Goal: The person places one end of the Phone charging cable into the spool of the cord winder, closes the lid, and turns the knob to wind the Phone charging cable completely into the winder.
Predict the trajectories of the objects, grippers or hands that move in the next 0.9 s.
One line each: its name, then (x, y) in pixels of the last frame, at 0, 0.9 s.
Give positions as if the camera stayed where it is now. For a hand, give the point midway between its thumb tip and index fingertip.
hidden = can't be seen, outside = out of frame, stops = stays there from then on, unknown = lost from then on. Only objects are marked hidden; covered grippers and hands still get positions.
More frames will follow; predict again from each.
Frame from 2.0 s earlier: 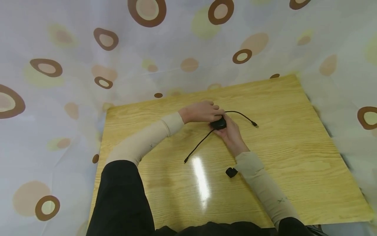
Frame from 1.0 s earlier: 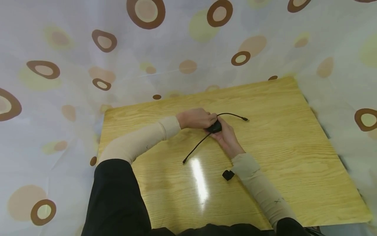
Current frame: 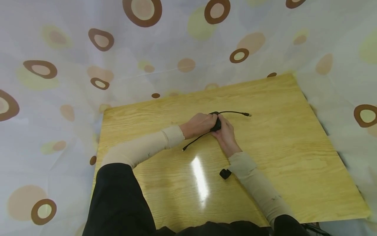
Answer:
black phone charging cable: (207, 133) (222, 114)

